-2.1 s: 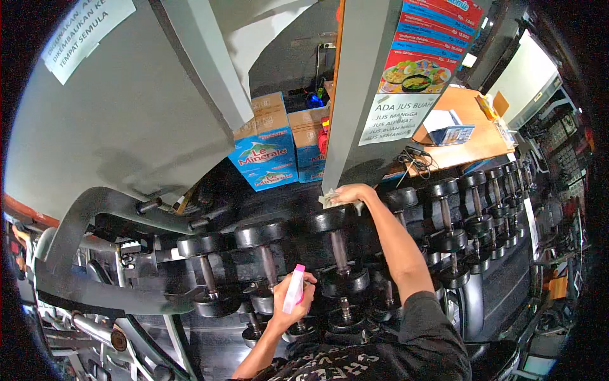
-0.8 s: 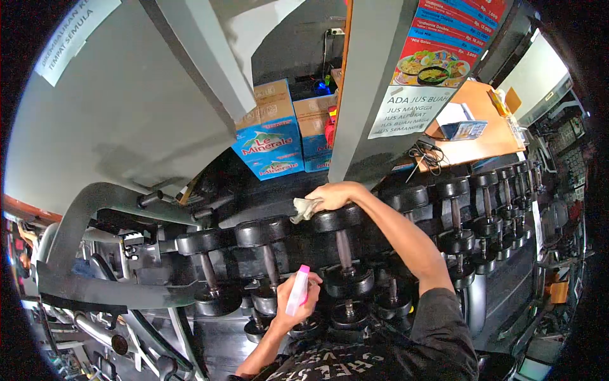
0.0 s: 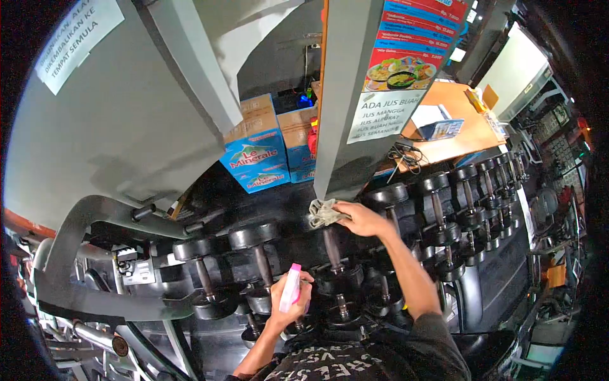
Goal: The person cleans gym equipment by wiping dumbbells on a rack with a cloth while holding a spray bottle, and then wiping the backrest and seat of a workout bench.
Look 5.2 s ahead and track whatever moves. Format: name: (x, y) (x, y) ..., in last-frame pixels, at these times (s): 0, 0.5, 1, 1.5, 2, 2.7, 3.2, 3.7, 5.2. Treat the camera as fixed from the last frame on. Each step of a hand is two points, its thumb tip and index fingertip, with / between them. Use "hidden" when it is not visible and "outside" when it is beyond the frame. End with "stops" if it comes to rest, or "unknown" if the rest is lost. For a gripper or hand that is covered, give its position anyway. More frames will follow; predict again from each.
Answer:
pink and white spray bottle: (290, 289) (286, 307) (277, 312) (289, 310) (293, 312) (312, 297) (316, 298) (300, 310) (286, 303)
grey-green cloth: (324, 213) (337, 237) (309, 256) (333, 236) (298, 258) (403, 265) (355, 243) (334, 267) (302, 266)
left hand: (309, 283)/(309, 277) (305, 302)/(305, 297) (293, 307)/(293, 301) (306, 309)/(304, 301) (313, 312)/(310, 300) (327, 296)/(321, 295) (329, 297)/(325, 294) (314, 310)/(310, 303) (302, 300)/(301, 294)
right hand: (337, 219)/(330, 206) (349, 221)/(345, 220) (318, 254)/(310, 250) (343, 231)/(335, 224) (307, 248)/(301, 246) (416, 266)/(410, 255) (350, 258)/(354, 247) (329, 263)/(331, 252) (312, 270)/(310, 261)

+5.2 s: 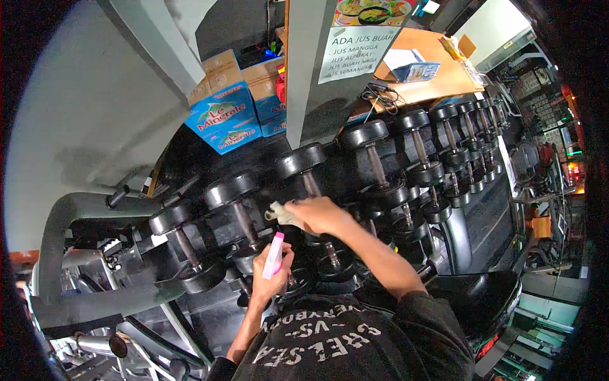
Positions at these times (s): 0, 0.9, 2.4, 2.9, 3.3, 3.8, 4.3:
pink and white spray bottle: (274, 257) (275, 261) (312, 271) (313, 275) (291, 281) (285, 281) (284, 284)
grey-green cloth: (285, 215) (330, 198) (371, 231) (324, 230) (350, 198) (320, 228) (303, 223)
left hand: (291, 251)/(289, 245) (292, 258)/(289, 251) (323, 273)/(319, 266) (325, 277)/(321, 271) (307, 282)/(302, 275) (301, 278)/(298, 271) (301, 279)/(297, 272)
right hand: (297, 218)/(293, 209) (339, 199)/(334, 185) (380, 228)/(385, 220) (334, 241)/(324, 227) (353, 206)/(357, 196) (332, 239)/(322, 227) (296, 242)/(296, 234)

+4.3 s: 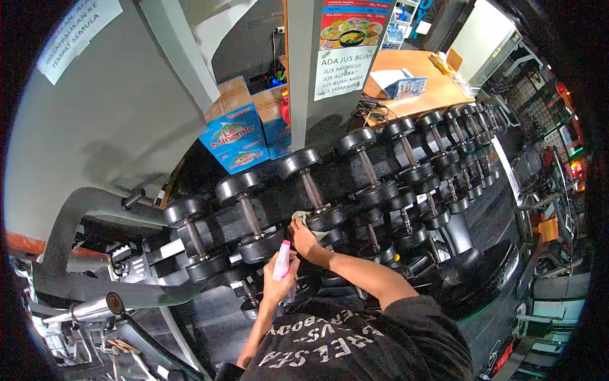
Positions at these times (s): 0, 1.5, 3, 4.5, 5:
pink and white spray bottle: (282, 262) (271, 257) (297, 260) (279, 263) (277, 263)
grey-green cloth: (304, 221) (301, 214) (347, 235) (331, 239) (333, 243)
left hand: (297, 257)/(294, 251) (287, 255)/(285, 249) (314, 259)/(312, 252) (296, 257)/(293, 250) (294, 258)/(292, 252)
right hand: (297, 239)/(297, 232) (294, 231)/(297, 226) (357, 233)/(356, 224) (340, 231)/(333, 227) (346, 238)/(336, 233)

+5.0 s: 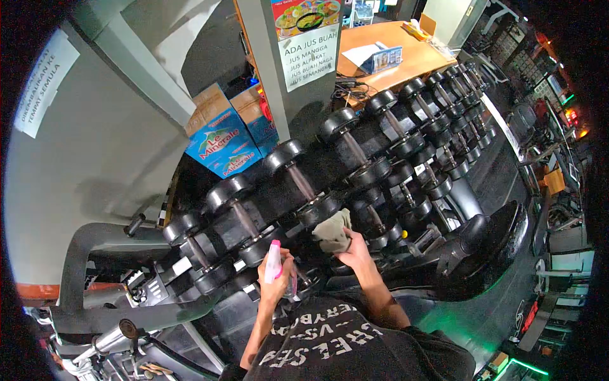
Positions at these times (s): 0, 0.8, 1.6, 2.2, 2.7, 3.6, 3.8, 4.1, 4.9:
pink and white spray bottle: (274, 263) (277, 268) (281, 280) (276, 276) (279, 267) (305, 314) (318, 331) (332, 339) (350, 350)
grey-green cloth: (332, 231) (331, 236) (329, 233) (329, 238) (328, 234) (335, 234) (359, 262) (374, 294) (384, 309)
left hand: (290, 256)/(287, 250) (292, 259)/(290, 259) (297, 269)/(294, 267) (290, 266)/(286, 263) (292, 257)/(290, 254) (317, 303)/(315, 300) (331, 321)/(327, 318) (345, 332)/(341, 329) (360, 342)/(357, 340)
right hand: (345, 224)/(333, 221) (341, 229)/(331, 226) (333, 223)/(324, 222) (334, 229)/(326, 226) (337, 228)/(329, 224) (347, 230)/(333, 227) (380, 252)/(361, 247) (389, 283)/(373, 280) (395, 298)/(382, 297)

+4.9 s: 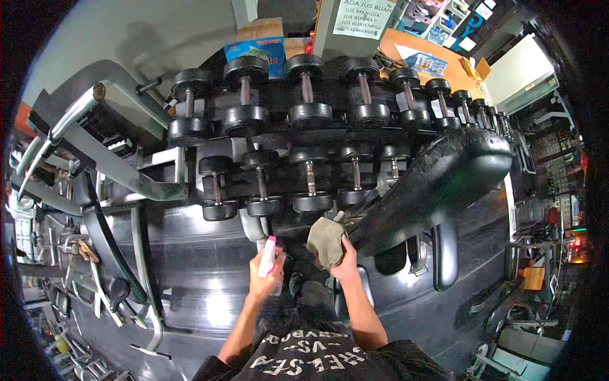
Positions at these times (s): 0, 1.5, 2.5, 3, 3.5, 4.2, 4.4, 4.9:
pink and white spray bottle: (267, 258) (298, 168) (272, 179) (270, 184) (267, 190) (271, 192) (269, 188) (272, 179)
grey-green cloth: (325, 241) (324, 190) (298, 154) (302, 147) (325, 148) hidden hidden hidden
left hand: (283, 253)/(281, 250) (306, 169)/(303, 170) (283, 176)/(282, 174) (280, 181)/(280, 180) (279, 188)/(277, 185) (280, 189)/(280, 187) (279, 185)/(278, 182) (283, 176)/(282, 174)
right hand: (343, 232)/(330, 227) (341, 186)/(331, 178) (285, 158)/(283, 153) (309, 152)/(306, 139) (323, 150)/(325, 146) unknown

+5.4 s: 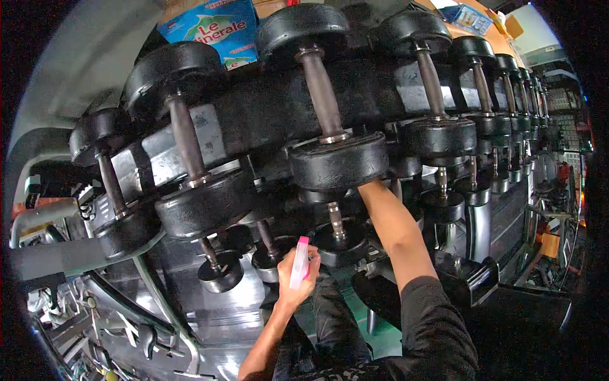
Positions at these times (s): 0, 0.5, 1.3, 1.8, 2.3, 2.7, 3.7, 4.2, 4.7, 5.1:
pink and white spray bottle: (300, 263) (306, 268) (312, 276) (306, 286) (306, 291) (306, 295) (291, 300) (295, 299) (314, 293) (293, 304)
grey-green cloth: hidden hidden hidden hidden hidden (320, 182) (346, 208) (300, 205) (385, 210) (338, 203)
left hand: (317, 255)/(315, 248) (322, 262)/(321, 255) (327, 272)/(325, 264) (321, 280)/(318, 274) (320, 286)/(318, 280) (319, 292)/(318, 285) (308, 295)/(307, 289) (312, 290)/(311, 286) (327, 292)/(325, 286) (309, 298)/(307, 292)
right hand: (332, 148)/(333, 133) (330, 146)/(332, 132) (342, 144)/(346, 130) (347, 135)/(352, 124) (335, 145)/(338, 133) (335, 179)/(337, 177) (349, 207)/(347, 202) (319, 192)/(317, 188) (388, 212)/(394, 200) (328, 215)/(339, 198)

